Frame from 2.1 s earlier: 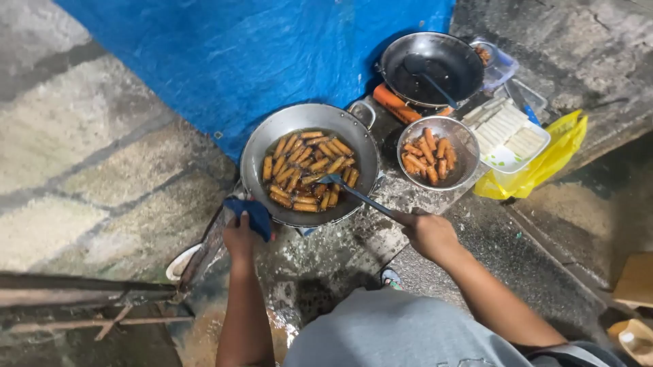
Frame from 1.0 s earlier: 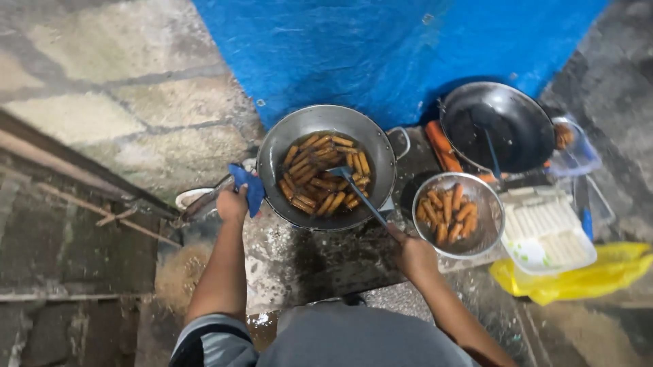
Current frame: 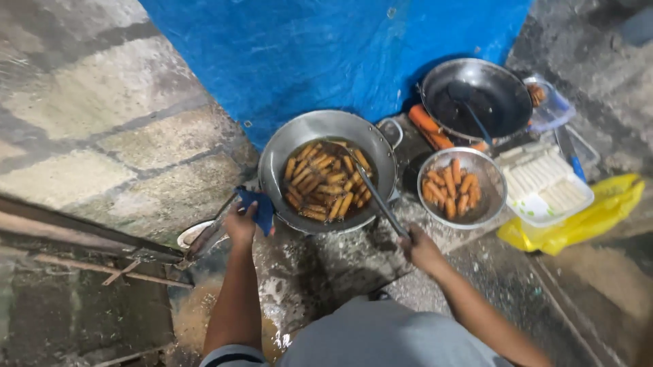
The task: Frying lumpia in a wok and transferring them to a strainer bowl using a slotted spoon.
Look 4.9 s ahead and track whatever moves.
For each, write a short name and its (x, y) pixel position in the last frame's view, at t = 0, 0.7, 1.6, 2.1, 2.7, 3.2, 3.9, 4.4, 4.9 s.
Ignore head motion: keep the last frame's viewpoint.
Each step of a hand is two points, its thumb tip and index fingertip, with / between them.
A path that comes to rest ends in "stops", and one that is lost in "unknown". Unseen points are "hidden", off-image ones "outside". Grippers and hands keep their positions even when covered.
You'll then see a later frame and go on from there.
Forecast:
dark blue slotted spatula: (373, 192) (358, 175) (393, 171) (354, 213) (337, 185) (361, 198) (376, 196) (357, 200) (359, 204)
right hand: (400, 239)/(400, 238) (379, 216)/(386, 207) (415, 208)/(415, 199) (375, 217)/(370, 226) (348, 206)/(351, 206) (399, 253)/(402, 252) (398, 226)/(402, 240) (379, 211)/(373, 217) (386, 224)/(380, 226)

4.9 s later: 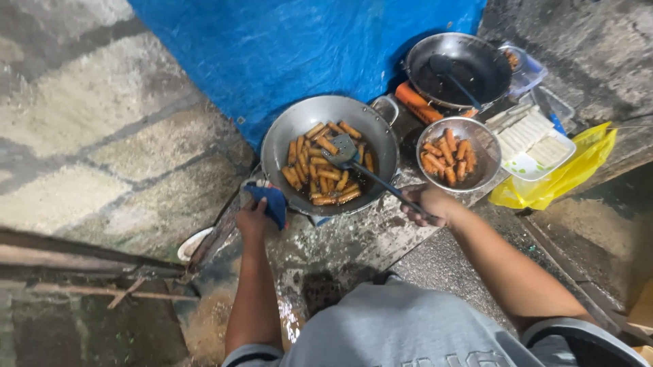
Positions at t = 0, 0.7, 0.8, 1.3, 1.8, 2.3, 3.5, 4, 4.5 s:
dark blue slotted spatula: (377, 180) (331, 199) (333, 202) (349, 219) (375, 190) (480, 184) (477, 166) (404, 153) (388, 176)
single fried lumpia roll: (328, 146) (292, 184) (294, 190) (297, 199) (332, 164) (454, 151) hidden hidden hidden
right hand: (407, 196)/(401, 198) (354, 224)/(351, 221) (360, 233)/(356, 228) (379, 231)/(368, 234) (406, 207)/(397, 210) (497, 210)/(492, 209) (496, 201)/(497, 203) (420, 180)/(415, 167) (405, 176)/(404, 184)

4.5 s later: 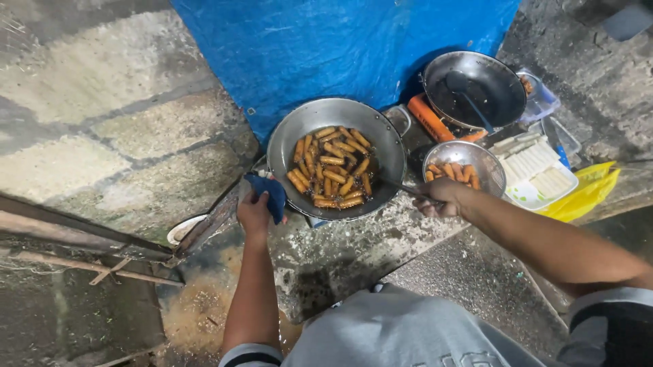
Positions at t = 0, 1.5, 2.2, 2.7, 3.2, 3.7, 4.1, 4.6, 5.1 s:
dark blue slotted spatula: (399, 188) (370, 180) (396, 185) (389, 132) (413, 147) (376, 162) (365, 161) (386, 189) (425, 194)
right hand: (417, 190)/(415, 197) (426, 202)/(426, 206) (443, 197)/(442, 199) (429, 151)/(432, 156) (435, 148)/(436, 156) (390, 162)/(390, 169) (389, 172)/(388, 170) (446, 205)/(443, 207) (494, 216)/(485, 219)

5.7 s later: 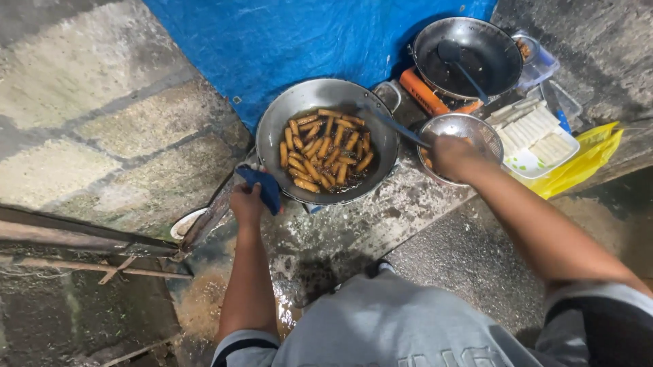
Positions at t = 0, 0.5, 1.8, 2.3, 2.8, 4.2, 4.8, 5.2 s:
dark blue slotted spatula: (401, 129) (401, 149) (361, 171) (404, 174) (369, 173) (347, 161) (355, 175) (345, 200)
right hand: (425, 163)/(431, 158) (416, 151)/(417, 157) (416, 209)/(395, 193) (457, 206)/(460, 208) (416, 209)/(412, 205) (369, 196)/(366, 183) (394, 224)/(386, 205) (382, 233)/(372, 218)

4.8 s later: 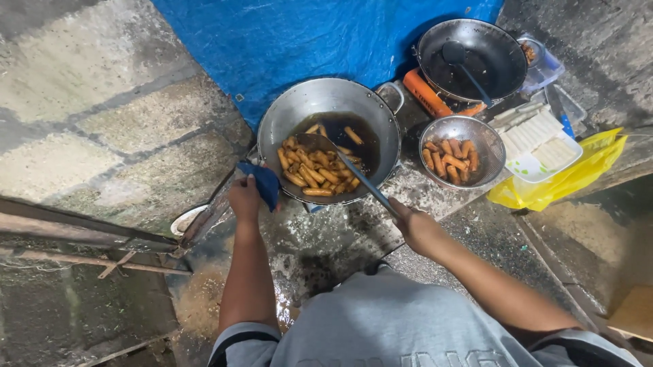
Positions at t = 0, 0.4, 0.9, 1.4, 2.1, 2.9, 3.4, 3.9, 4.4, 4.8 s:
dark blue slotted spatula: (358, 174) (347, 199) (365, 179) (397, 149) (351, 184) (349, 193) (346, 194) (342, 192) (337, 182) (363, 172)
bunch of fried lumpia rolls: hidden hidden hidden hidden hidden hidden hidden hidden (296, 166) (326, 139)
right hand: (397, 225)/(389, 205) (384, 234)/(374, 219) (394, 221)/(387, 206) (416, 181)/(410, 169) (374, 204)/(369, 195) (374, 220)/(366, 206) (363, 225)/(359, 210) (360, 220)/(355, 206) (356, 199)/(351, 190) (386, 193)/(380, 184)

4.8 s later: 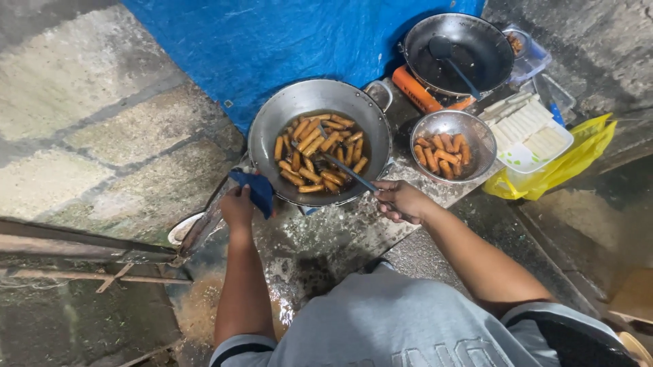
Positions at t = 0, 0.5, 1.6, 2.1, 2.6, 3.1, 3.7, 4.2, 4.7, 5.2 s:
dark blue slotted spatula: (353, 174) (393, 174) (502, 166) (454, 150) (394, 150) (351, 178) (326, 180) stops
bunch of fried lumpia rolls: (315, 142) (351, 139) (439, 137) stops
right hand: (377, 194)/(371, 185) (424, 197)/(415, 188) (514, 207)/(516, 204) (480, 190)/(474, 175) (417, 169)/(415, 162) (369, 190)/(368, 185) (342, 198)/(339, 188) (341, 205)/(336, 194) (338, 207)/(335, 195) (346, 191)/(343, 184)

